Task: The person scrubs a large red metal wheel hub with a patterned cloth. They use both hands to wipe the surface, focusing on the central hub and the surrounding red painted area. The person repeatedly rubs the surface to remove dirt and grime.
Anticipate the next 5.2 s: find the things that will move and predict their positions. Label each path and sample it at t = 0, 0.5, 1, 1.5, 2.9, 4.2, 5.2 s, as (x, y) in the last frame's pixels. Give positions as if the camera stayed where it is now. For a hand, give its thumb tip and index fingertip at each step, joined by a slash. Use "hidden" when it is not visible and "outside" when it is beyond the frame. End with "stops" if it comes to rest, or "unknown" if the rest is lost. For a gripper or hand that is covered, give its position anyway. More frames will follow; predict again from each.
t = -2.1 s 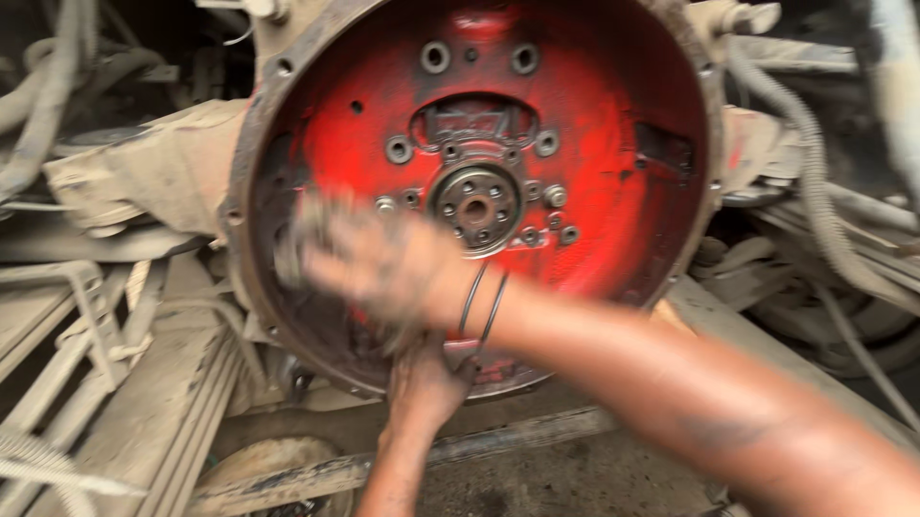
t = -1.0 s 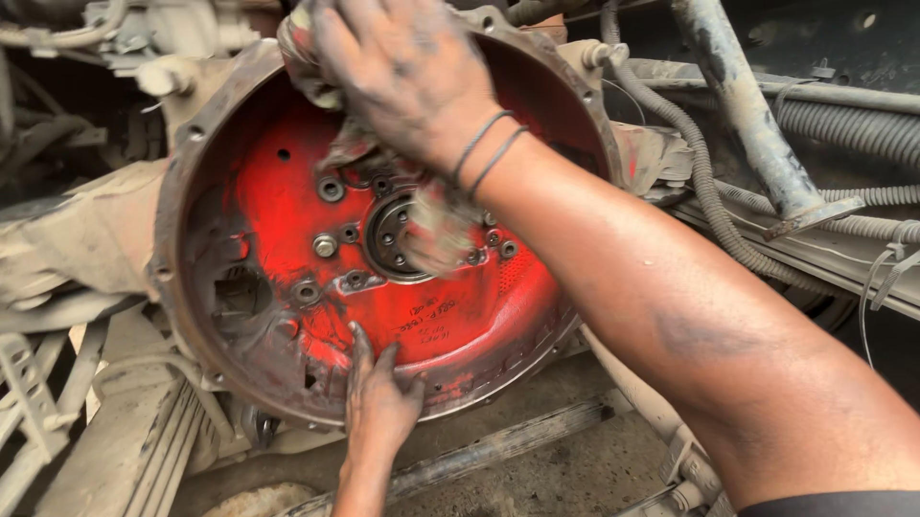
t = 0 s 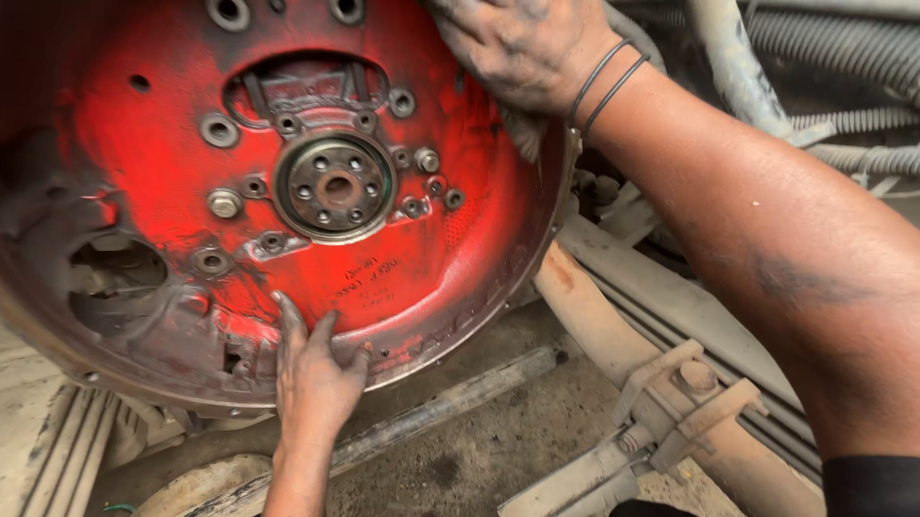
patterned cloth rag: (516, 135) (532, 175) (588, 120) (529, 256) (596, 130) (570, 153) (589, 158)

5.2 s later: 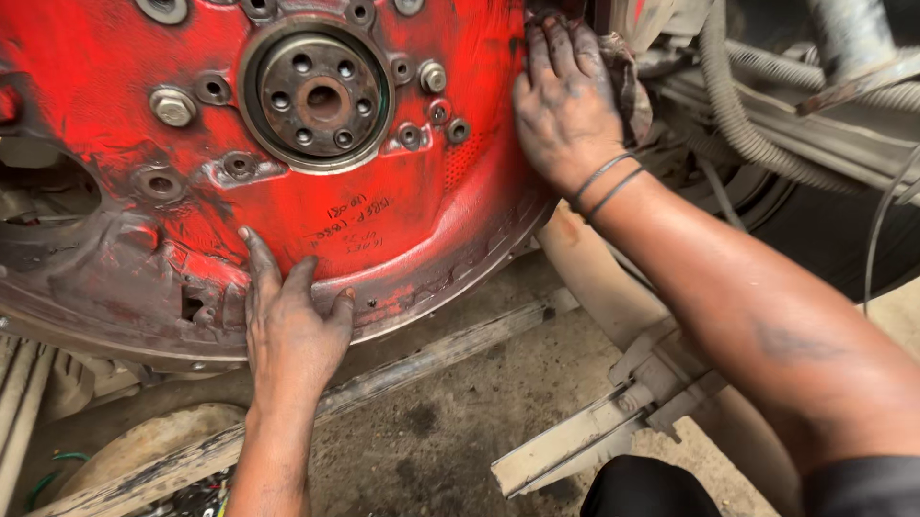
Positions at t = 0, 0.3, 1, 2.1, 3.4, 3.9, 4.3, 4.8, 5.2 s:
patterned cloth rag: (621, 83) (565, 170) (544, 191) (568, 139) (568, 144) (566, 147) (573, 146) (573, 151) (565, 162)
right hand: (526, 100)/(537, 73) (487, 174)/(488, 166) (475, 191)/(475, 174) (490, 80)/(491, 52) (488, 121)/(478, 101) (489, 122)/(484, 95) (494, 86)/(500, 53) (485, 94)/(493, 49) (480, 110)/(483, 66)

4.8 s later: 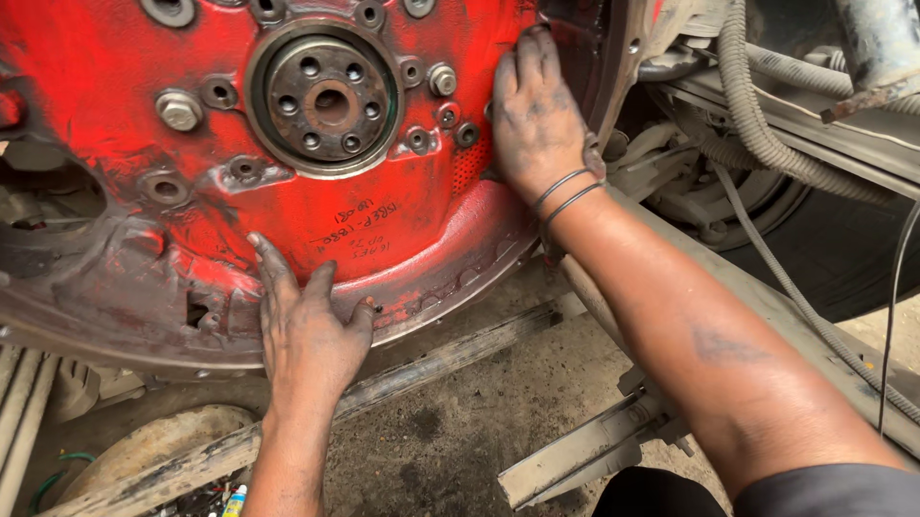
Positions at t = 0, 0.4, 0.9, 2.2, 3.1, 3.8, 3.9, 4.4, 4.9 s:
patterned cloth rag: (589, 155) (580, 166) (579, 172) (544, 183) (515, 145) (399, 269) (397, 270) (355, 311) (453, 117)
left hand: (367, 304)/(330, 263) (368, 306)/(330, 263) (367, 307)/(330, 263) (370, 309)/(330, 265) (369, 302)/(330, 263) (406, 296)/(384, 253) (416, 299)/(407, 266) (327, 299)/(320, 272) (344, 284)/(308, 244)
right hand: (501, 96)/(510, 52) (496, 113)/(500, 69) (497, 116)/(501, 82) (502, 117)/(496, 85) (506, 91)/(508, 43) (418, 267)/(408, 235) (426, 257)/(417, 229) (443, 347)/(426, 318) (452, 144)/(460, 93)

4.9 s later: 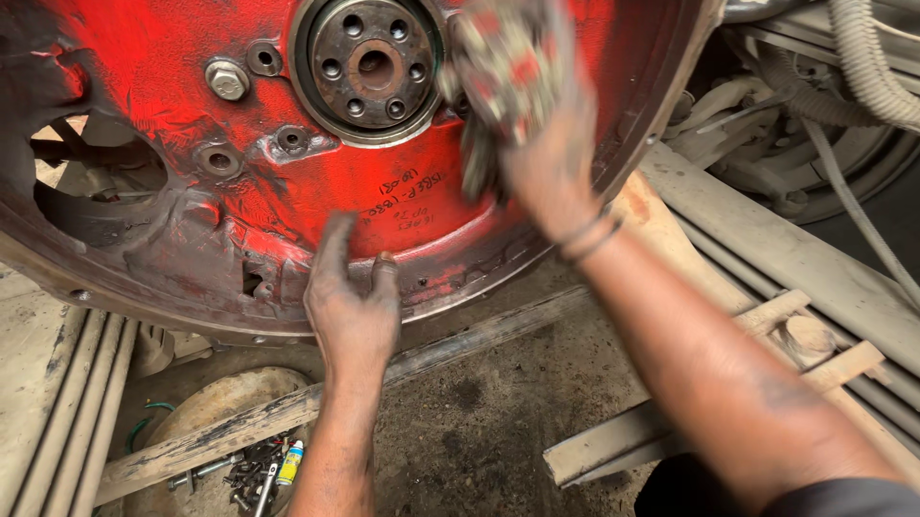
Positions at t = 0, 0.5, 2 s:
patterned cloth rag: (503, 79) (413, 174) (382, 283)
left hand: (385, 258)/(350, 216) (364, 263)/(307, 215) (345, 255)/(296, 216)
right hand: (500, 109)/(512, 52) (446, 184)/(423, 154) (398, 284)/(395, 270)

